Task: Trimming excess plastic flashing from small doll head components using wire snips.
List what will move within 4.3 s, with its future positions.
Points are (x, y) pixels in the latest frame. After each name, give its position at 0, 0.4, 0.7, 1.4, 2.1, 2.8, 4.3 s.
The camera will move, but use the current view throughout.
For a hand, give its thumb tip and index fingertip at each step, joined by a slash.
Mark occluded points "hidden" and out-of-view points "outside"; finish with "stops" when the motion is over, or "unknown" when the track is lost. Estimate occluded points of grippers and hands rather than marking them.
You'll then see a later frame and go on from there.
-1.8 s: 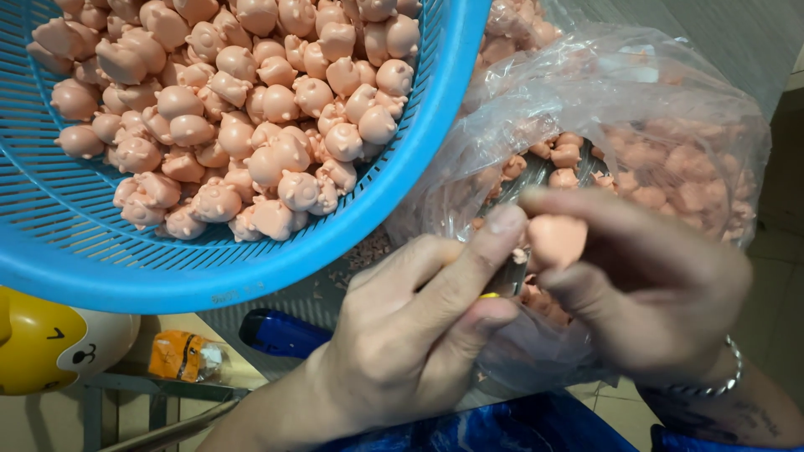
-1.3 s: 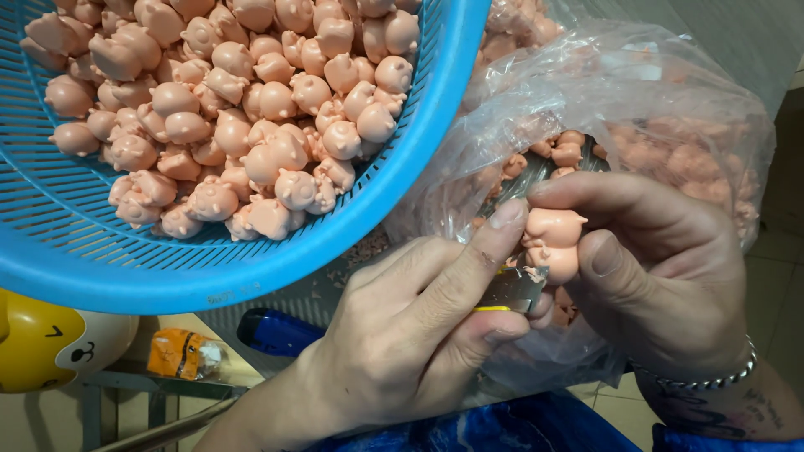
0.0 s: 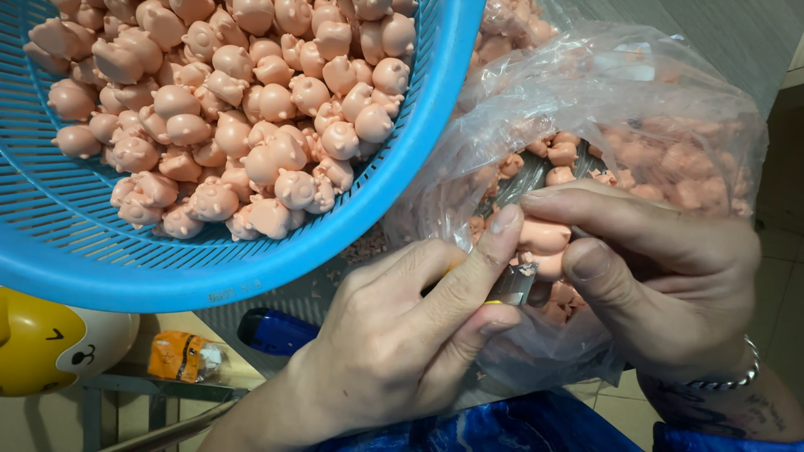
yellow utility knife: (502, 285) (501, 286) (498, 283) (442, 305) (476, 290) (498, 273) (507, 282)
left hand: (512, 311)/(514, 224) (510, 310)/(513, 225) (498, 309)/(513, 227) (444, 333)/(475, 241) (503, 325)/(486, 219) (508, 301)/(503, 216) (522, 317)/(515, 220)
right hand: (569, 257)/(546, 202) (566, 256)/(543, 203) (574, 254)/(544, 199) (569, 204)/(530, 167) (552, 273)/(546, 176) (542, 283)/(561, 214) (594, 238)/(549, 197)

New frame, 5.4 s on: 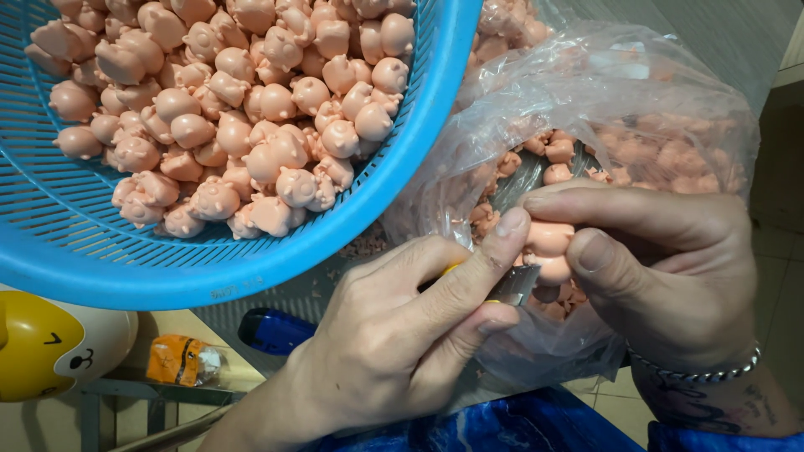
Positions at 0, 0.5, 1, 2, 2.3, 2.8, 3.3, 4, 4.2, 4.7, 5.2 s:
yellow utility knife: (505, 284) (498, 278) (466, 352) (498, 278) (505, 278) (480, 276) (506, 285) (508, 279) (508, 282) (506, 280) (444, 315)
pink plastic doll piece: (548, 251) (546, 248) (322, 57) (245, 68) stops
pink plastic doll piece: hidden hidden hidden (556, 238) (550, 246) (553, 257) (550, 238) (547, 247) (549, 245) (548, 255) (345, 49)
left hand: (509, 311)/(522, 226) (494, 310)/(515, 225) (461, 378)/(507, 282) (506, 308)/(504, 223) (511, 310)/(511, 236) (507, 299)/(515, 242) (521, 314)/(511, 215) (518, 306)/(518, 226) (514, 311)/(515, 227) (507, 308)/(524, 232) (465, 351)/(458, 230)
right hand: (578, 249)/(547, 199) (582, 240)/(541, 196) (538, 210)/(512, 156) (547, 285)/(556, 194) (531, 291)/(550, 214) (542, 298)/(556, 232) (595, 238)/(544, 188) (585, 246)/(542, 203) (584, 243)/(545, 200) (572, 253)/(543, 208) (568, 214)/(551, 166)

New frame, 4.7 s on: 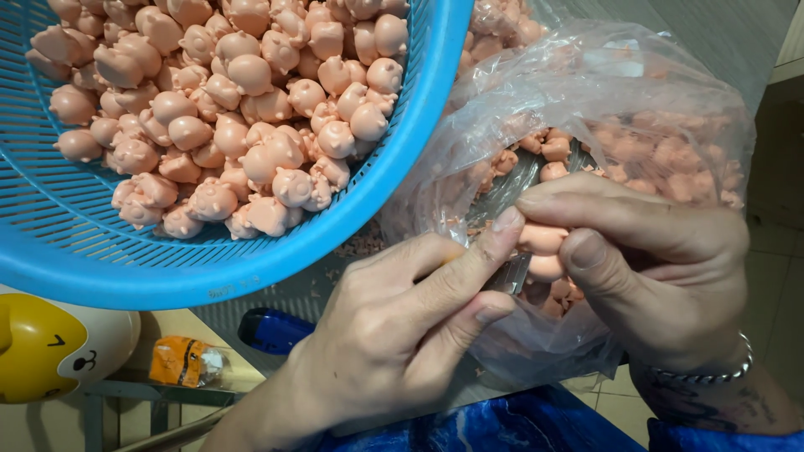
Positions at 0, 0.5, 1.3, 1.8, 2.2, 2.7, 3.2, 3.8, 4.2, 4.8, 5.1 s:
yellow utility knife: (500, 274) (439, 308) (489, 273) (497, 272) (497, 269) (493, 260) (495, 272) (495, 283) (499, 292) (496, 289) (455, 319)
pink plastic doll piece: (543, 250) (339, 48) hidden hidden hidden hidden hidden hidden hidden hidden hidden
pink plastic doll piece: hidden hidden (550, 237) (545, 238) (547, 238) (545, 202) (541, 232) (544, 249) (547, 259) (547, 261) (528, 221)
left hand: (502, 302)/(518, 226) (459, 342)/(452, 224) (498, 304)/(492, 212) (505, 304)/(505, 234) (500, 299)/(505, 233) (498, 288)/(498, 218) (508, 301)/(494, 217) (505, 312)/(497, 225) (505, 323)/(511, 237) (502, 318)/(512, 232) (492, 355)/(492, 243)
right hand: (566, 247)/(537, 203) (562, 209)/(545, 162) (559, 283)/(546, 193) (548, 278)/(546, 205) (546, 274)/(546, 199) (564, 230)/(552, 159) (558, 273)/(547, 183) (556, 280)/(537, 204) (561, 286)/(532, 210) (560, 289)/(529, 213) (555, 251)/(515, 174)

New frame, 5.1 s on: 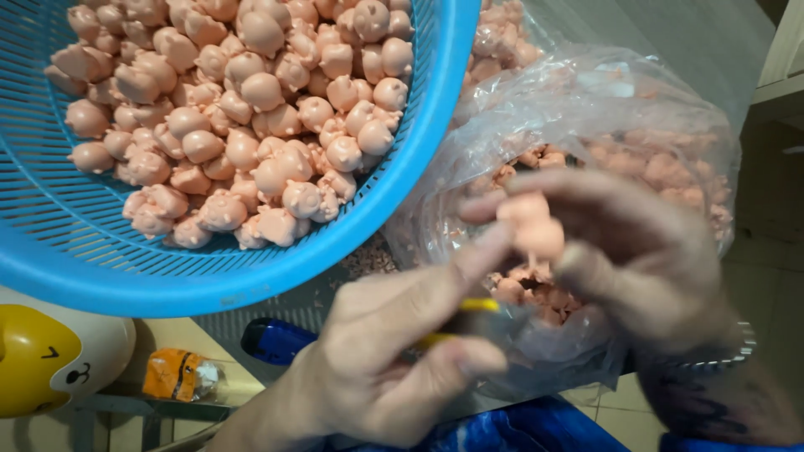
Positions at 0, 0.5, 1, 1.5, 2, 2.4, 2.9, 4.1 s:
yellow utility knife: (462, 321) (470, 312) (477, 281) (494, 274) (503, 278) (504, 282) stops
pink plastic doll piece: hidden hidden (528, 216) (527, 242) (541, 244) (545, 253) (533, 233) (532, 243)
left hand: (498, 356)/(498, 249) (485, 347)/(487, 241) (491, 308)/(487, 217) (504, 302)/(496, 222) (514, 307)/(510, 231) (517, 308)/(513, 241) (514, 306)/(497, 218) (508, 311)/(502, 224)
right hand: (557, 258)/(519, 184) (549, 236)/(552, 210) (549, 265)/(523, 218) (533, 288)/(540, 209) (545, 290)/(561, 217) (547, 293)/(565, 232) (574, 263)/(552, 203) (579, 257)/(541, 209)

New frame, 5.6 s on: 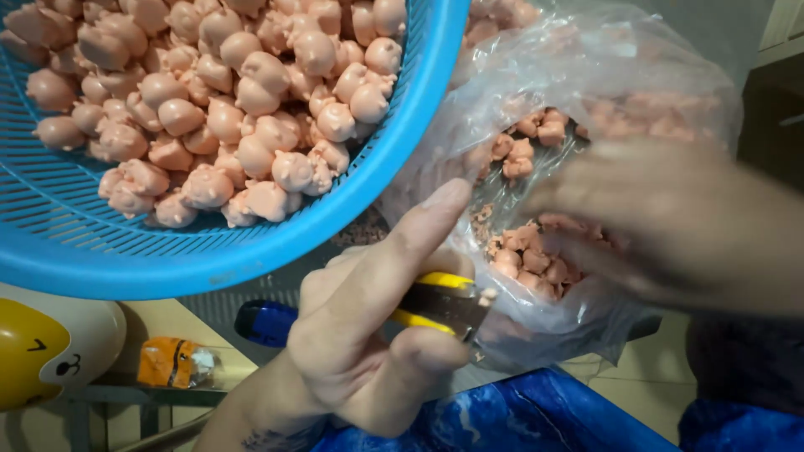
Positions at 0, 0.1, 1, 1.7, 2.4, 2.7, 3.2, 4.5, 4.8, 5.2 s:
yellow utility knife: (440, 305) (439, 302) (478, 261) (500, 260) (508, 263) (507, 262) (509, 263) (457, 293) (487, 255) (510, 249)
pink plastic doll piece: hidden hidden (531, 213) (542, 218) (556, 205) (552, 207) (554, 214) (260, 83) stops
pink plastic doll piece: hidden hidden hidden hidden hidden hidden hidden hidden (536, 194) (552, 210)
left hand: (457, 347)/(443, 202) (459, 342)/(446, 199) (502, 291)/(492, 197) (514, 289)/(510, 217) (521, 294)/(513, 198) (521, 293)/(512, 203) (520, 294)/(519, 205) (454, 332)/(474, 218) (511, 285)/(504, 182) (525, 281)/(507, 190)
right hand: (563, 250)/(535, 218) (560, 279)/(527, 233) (543, 259)/(537, 188) (544, 276)/(548, 205) (594, 217)/(544, 174) (589, 226)/(537, 182) (576, 236)/(549, 180) (522, 263)/(501, 227) (585, 207)/(534, 152) (542, 255)/(554, 173)

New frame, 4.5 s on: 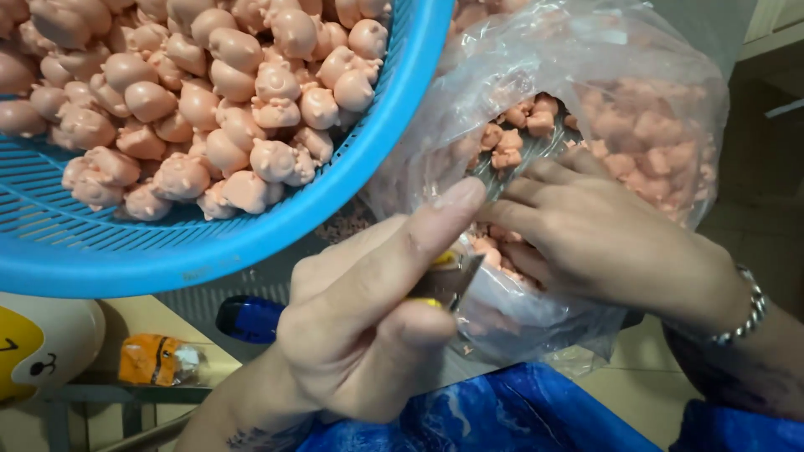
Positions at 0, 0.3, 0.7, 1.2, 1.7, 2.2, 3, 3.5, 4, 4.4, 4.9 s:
yellow utility knife: (445, 279) (475, 240) (498, 235) (501, 243) (493, 240) (508, 248) (505, 253) (494, 254) (434, 285) (450, 274) (470, 244)
pink plastic doll piece: hidden (524, 180) (541, 197) (543, 218) (554, 188) (547, 212) (543, 219) (532, 213) hidden hidden hidden
left hand: (442, 317)/(460, 203) (499, 270)/(490, 166) (514, 267)/(494, 175) (511, 277)/(499, 197) (509, 272)/(495, 187) (519, 282)/(518, 194) (519, 289)/(512, 194) (502, 290)/(504, 191) (450, 318)/(444, 185) (471, 308)/(469, 193) (482, 275)/(482, 186)
right hand: (513, 253)/(491, 218) (573, 192)/(521, 138) (532, 242)/(542, 160) (536, 258)/(537, 181) (579, 213)/(568, 131) (568, 234)/(530, 170) (561, 252)/(528, 174) (545, 242)/(510, 165) (540, 142)/(501, 96) (504, 167)/(521, 140) (532, 246)/(507, 167)

